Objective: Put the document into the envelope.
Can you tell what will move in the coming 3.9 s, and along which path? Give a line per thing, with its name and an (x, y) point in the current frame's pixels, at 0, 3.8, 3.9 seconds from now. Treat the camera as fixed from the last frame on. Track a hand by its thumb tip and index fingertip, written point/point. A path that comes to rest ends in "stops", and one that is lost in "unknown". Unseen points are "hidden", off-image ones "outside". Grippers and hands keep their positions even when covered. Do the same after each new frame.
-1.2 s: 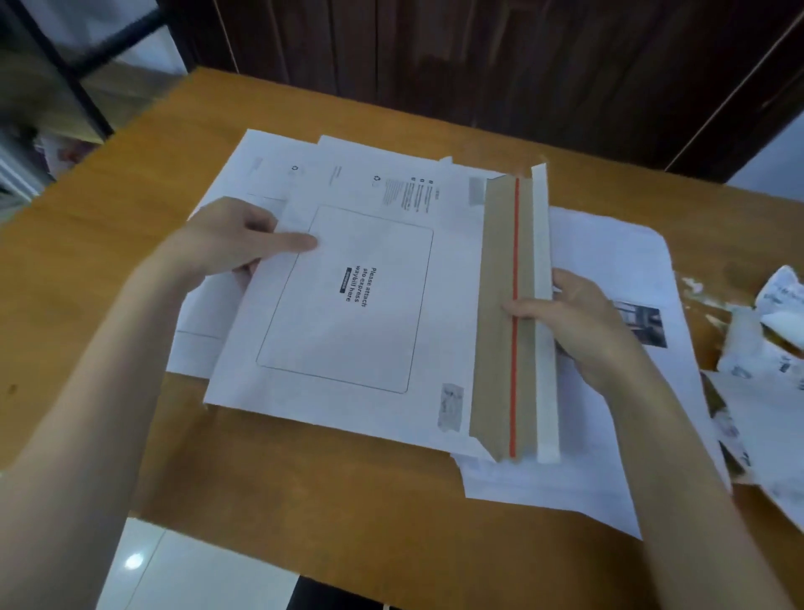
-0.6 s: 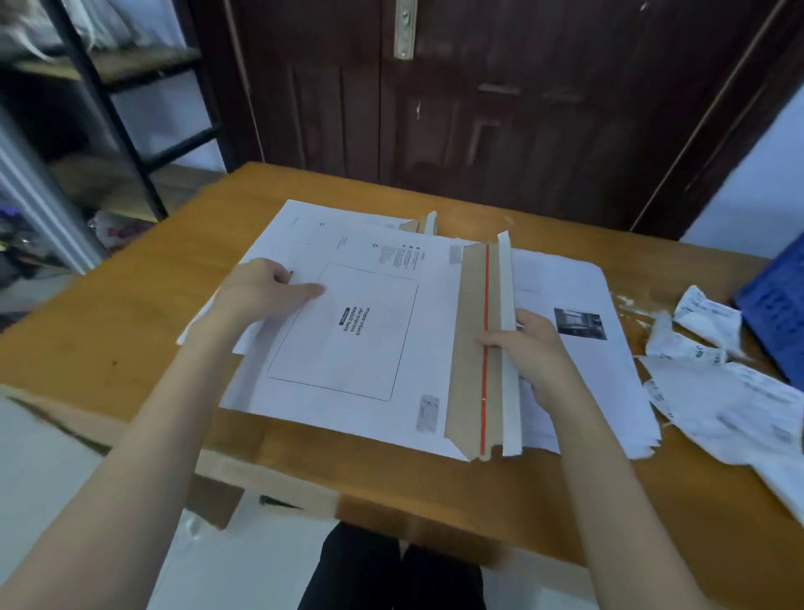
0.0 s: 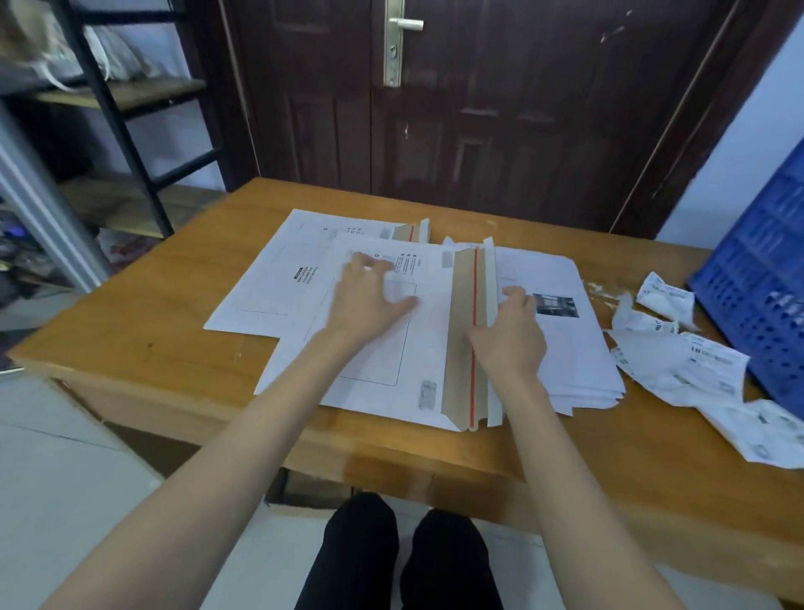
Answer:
white cardboard envelope with red tear strip: (381, 327) (353, 290) (351, 290)
left hand: (416, 296)/(390, 264) (383, 232)/(391, 240) (385, 228)/(390, 237)

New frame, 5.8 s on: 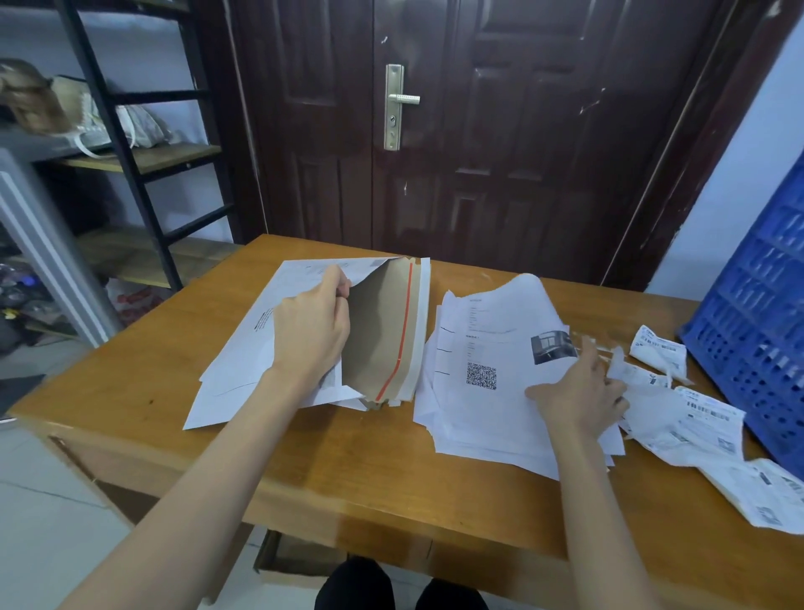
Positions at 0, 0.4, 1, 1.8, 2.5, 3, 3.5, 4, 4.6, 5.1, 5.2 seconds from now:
white cardboard envelope with red tear strip: (308, 337) (309, 335) (309, 337) (310, 337) (309, 341) (312, 344) (315, 348) (327, 350) (330, 352) (336, 353) (338, 353)
printed document with photo and QR code: (509, 365) (502, 366) (503, 344) (460, 339) (443, 334) (431, 337) (435, 336) (425, 346) (431, 347) (426, 352) (423, 352)
left hand: (337, 290)/(342, 293) (336, 293)/(344, 295) (337, 294)/(345, 297) (343, 293)/(348, 295) (354, 305)/(358, 307) (355, 311)/(361, 307) (360, 312)/(367, 310) (373, 311)/(379, 312) (379, 310)/(385, 310) (386, 317)/(393, 315) (388, 316)/(395, 316)
right hand: (537, 390)/(589, 341) (530, 379)/(575, 361) (536, 368)/(553, 352) (495, 371)/(511, 344) (478, 347)/(506, 313) (466, 352)/(492, 313) (469, 350)/(493, 310) (438, 359)/(469, 327) (446, 363)/(476, 331) (419, 372)/(449, 346) (414, 372)/(441, 347)

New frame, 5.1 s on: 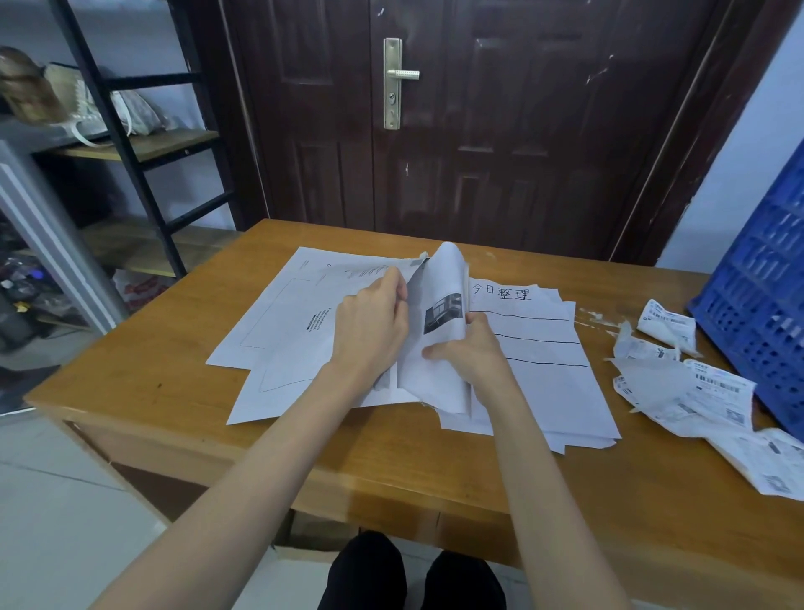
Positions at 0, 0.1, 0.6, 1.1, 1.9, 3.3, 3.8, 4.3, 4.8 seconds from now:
white cardboard envelope with red tear strip: (339, 332) (341, 332) (337, 333) (346, 336) (353, 339) (376, 355) (408, 359) (407, 373) (407, 381)
left hand: (388, 295)/(395, 293) (390, 294)/(397, 294) (389, 294)/(394, 294) (400, 297)/(406, 296) (404, 301)/(413, 299) (334, 331)/(311, 306) (367, 300)/(355, 276) (379, 312)/(367, 311) (382, 324)/(365, 316)
right hand: (423, 350)/(452, 324) (418, 350)/(445, 325) (432, 355)/(435, 348) (414, 341)/(420, 333) (407, 372)/(408, 355) (427, 367)/(447, 346) (465, 303)/(430, 287) (457, 318)/(434, 297) (446, 323)/(468, 319)

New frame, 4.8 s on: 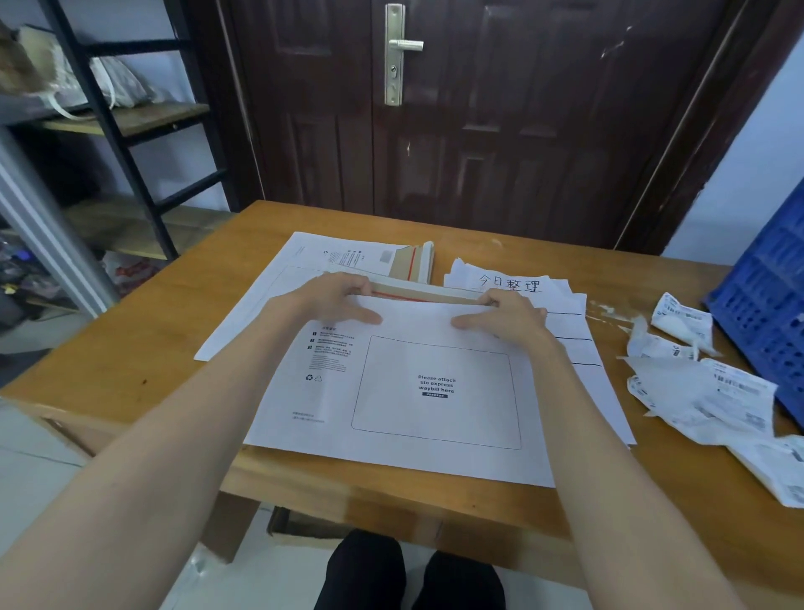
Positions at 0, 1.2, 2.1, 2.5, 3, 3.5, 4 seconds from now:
white cardboard envelope with red tear strip: (408, 377) (413, 384) (413, 387) (416, 386) (416, 383) (452, 375) (475, 388)
left hand: (382, 317)/(364, 308) (382, 327)/(354, 312) (378, 335)/(343, 323) (379, 330)/(344, 321) (346, 323)/(284, 295) (364, 304)/(350, 281) (392, 323)/(377, 294)
right hand: (451, 317)/(474, 313) (453, 331)/(495, 330) (456, 329)/(492, 337) (456, 324)/(488, 324) (488, 315)/(538, 316) (532, 316)/(581, 306) (457, 297)/(442, 263)

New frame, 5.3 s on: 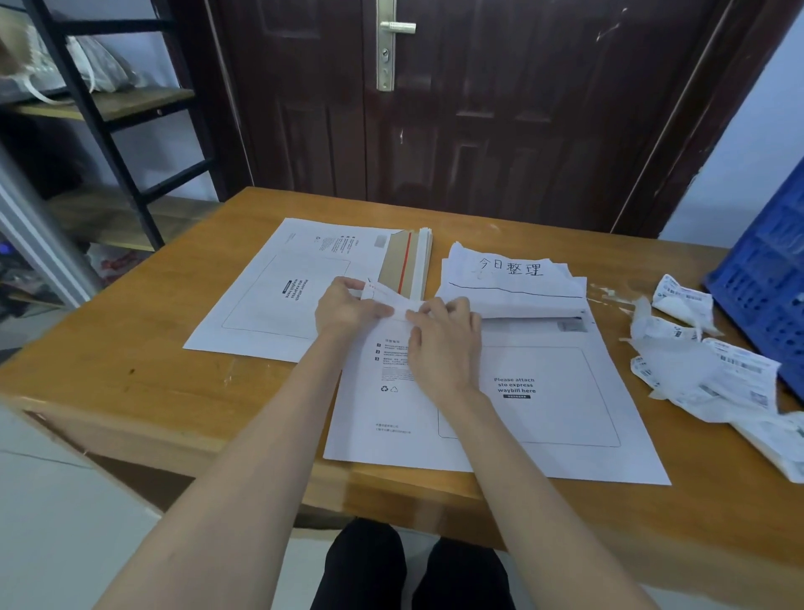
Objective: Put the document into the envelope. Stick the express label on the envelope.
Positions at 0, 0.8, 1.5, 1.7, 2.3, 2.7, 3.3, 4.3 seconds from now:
white cardboard envelope with red tear strip: (484, 381) (484, 382) (449, 370) (439, 360) (432, 366) (430, 366) (431, 368) (436, 370)
left hand: (391, 305)/(361, 287) (384, 302)/(383, 306) (358, 275)/(345, 267) (349, 266)/(341, 264) (344, 285)/(332, 281) (343, 288)/(330, 285) (358, 288)/(326, 269) (588, 322)/(583, 317)
right hand: (425, 332)/(411, 316) (417, 311)/(407, 294) (533, 332)/(536, 290) (520, 329)/(528, 297) (519, 329)/(521, 317) (534, 322)/(526, 326) (530, 330)/(524, 324) (635, 299)/(624, 283)

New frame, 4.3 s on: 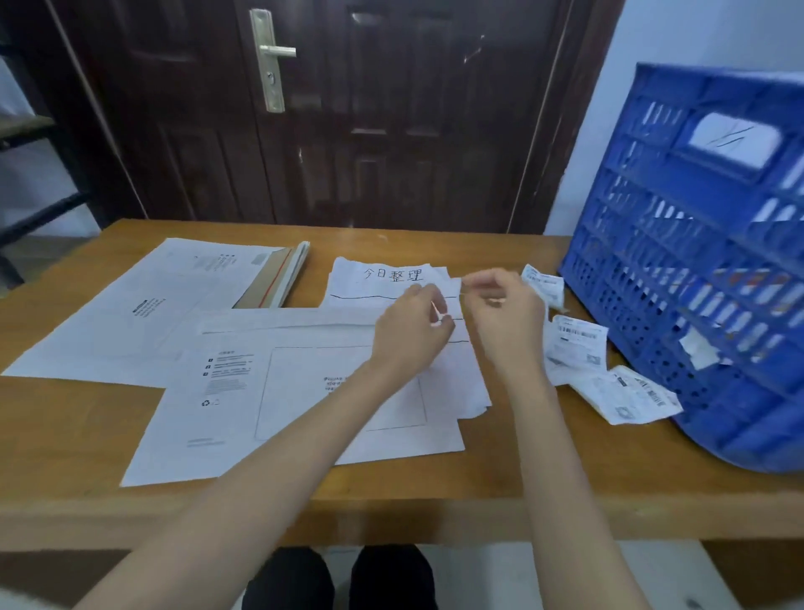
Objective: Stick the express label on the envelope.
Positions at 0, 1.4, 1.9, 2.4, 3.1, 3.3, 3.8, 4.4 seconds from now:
white express label with barcode: (575, 345) (532, 284) (380, 286) (386, 294) (373, 282) (374, 282) (360, 285) (342, 311)
left hand: (445, 316)/(442, 312) (491, 286)/(493, 290) (330, 317)/(331, 315) (333, 299)/(337, 302) (328, 302)/(334, 302) (331, 304)/(338, 304) (327, 302)/(333, 307) (330, 288)/(327, 318)
right hand: (475, 291)/(464, 278) (515, 294)/(515, 291) (336, 314)/(339, 312) (339, 302)/(337, 306) (332, 301)/(337, 300) (336, 303)/(337, 301) (347, 298)/(341, 300) (356, 292)/(349, 296)

